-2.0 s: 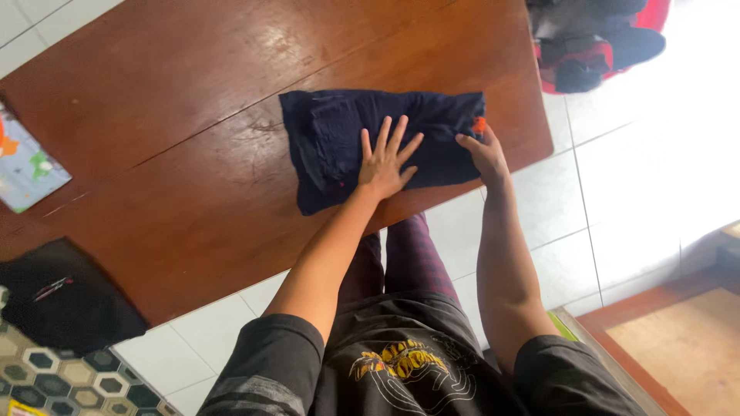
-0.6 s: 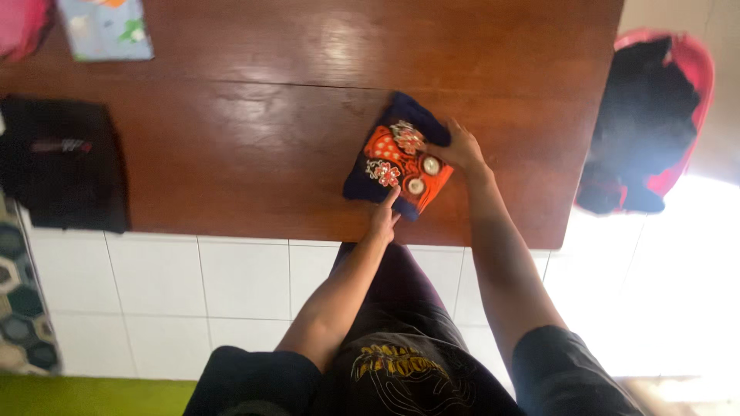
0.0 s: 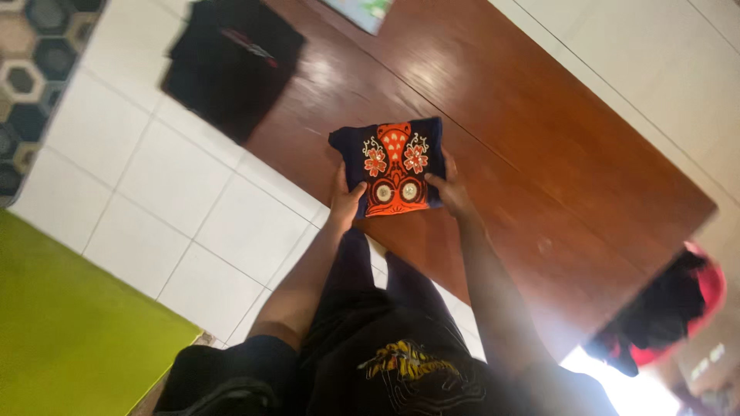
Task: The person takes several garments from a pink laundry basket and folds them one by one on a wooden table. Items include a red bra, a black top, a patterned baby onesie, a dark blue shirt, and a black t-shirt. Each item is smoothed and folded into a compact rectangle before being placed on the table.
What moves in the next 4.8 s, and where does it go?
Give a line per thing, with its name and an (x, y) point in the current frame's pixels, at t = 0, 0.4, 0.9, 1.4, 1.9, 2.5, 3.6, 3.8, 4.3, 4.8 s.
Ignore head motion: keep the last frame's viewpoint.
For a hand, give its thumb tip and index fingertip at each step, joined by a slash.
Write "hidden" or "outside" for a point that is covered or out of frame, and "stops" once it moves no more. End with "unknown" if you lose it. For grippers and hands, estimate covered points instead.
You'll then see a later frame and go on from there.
navy shirt with orange owl print: (392, 168) (329, 135) (338, 109) (342, 152) stops
black shorts: hidden hidden hidden hidden hidden (631, 340) (621, 316) (617, 354) outside outside
left hand: (367, 184)/(347, 162) (326, 179)/(305, 169) (344, 146)/(327, 121) (429, 211)/(435, 177) (474, 341)/(504, 328) (537, 330)/(550, 323) (575, 300)/(581, 289) (550, 344)/(562, 337) outside/(620, 404) outside/(582, 408)
right hand: (428, 177)/(441, 147) (366, 124)/(371, 87) (337, 124)/(337, 93) (429, 209)/(463, 187) (502, 363)/(540, 380) (547, 350)/(565, 358) (615, 374)/(603, 360) (633, 379)/(614, 349) outside outside

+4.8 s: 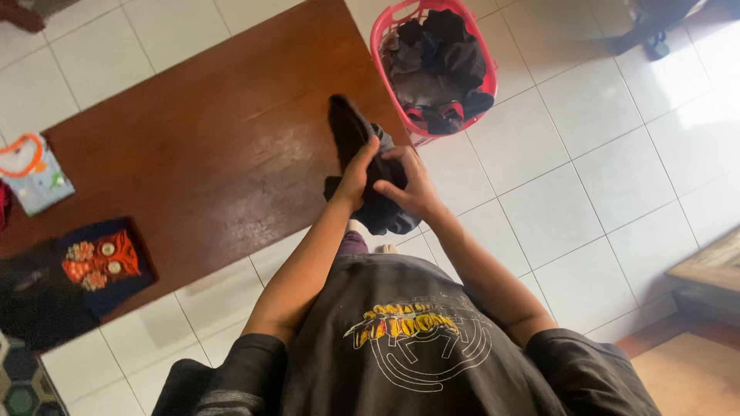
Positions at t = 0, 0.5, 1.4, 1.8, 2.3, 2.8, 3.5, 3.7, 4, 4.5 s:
black shorts: (372, 173) (429, 175) (367, 197) (358, 148) (378, 186) (389, 185) (336, 192) (368, 192) (459, 155) (499, 122)
left hand: (371, 139)/(387, 143) (379, 164)/(385, 159) (292, 158)/(278, 163) (311, 176)/(314, 163) (352, 144)/(356, 149) (425, 241)/(410, 225) (351, 195)/(352, 187) (400, 191)/(405, 172) (411, 166)/(415, 149) (431, 95)/(420, 80)
right hand: (375, 184)/(392, 151) (495, 143)/(496, 128) (378, 181)/(364, 159) (369, 186)/(364, 171) (404, 162)/(398, 157) (349, 176)/(340, 173) (358, 154)/(355, 129) (387, 156)/(381, 137) (478, 130)/(470, 114) (581, 126)/(581, 105)

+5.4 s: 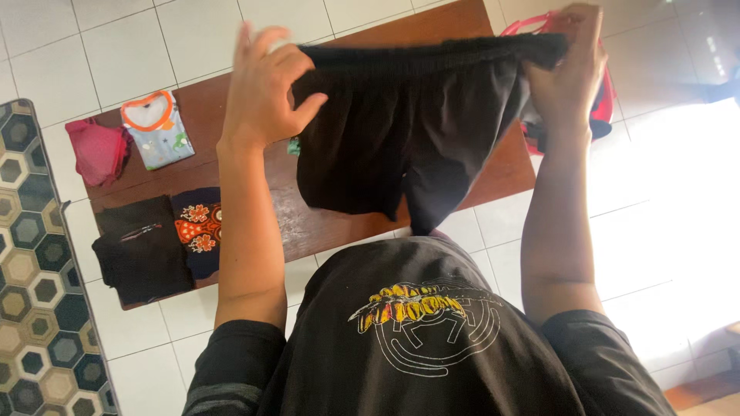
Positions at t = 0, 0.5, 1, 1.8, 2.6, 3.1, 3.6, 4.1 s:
black shorts: (410, 127) (371, 127) (381, 152) (374, 120) (325, 122) (341, 176) (321, 152) (342, 167)
left hand: (321, 93)/(308, 75) (280, 131)/(269, 116) (314, 109)/(311, 88) (336, 130)/(321, 99) (311, 180)/(305, 171) (346, 232)/(344, 223) (337, 182)/(323, 168) (337, 210)/(316, 216)
right hand: (529, 59)/(547, 22) (502, 132)/(485, 103) (431, 96)/(415, 90) (427, 66)/(407, 53) (397, 135)/(394, 134) (406, 190)/(393, 177) (346, 153)/(341, 131) (382, 157)/(391, 142)

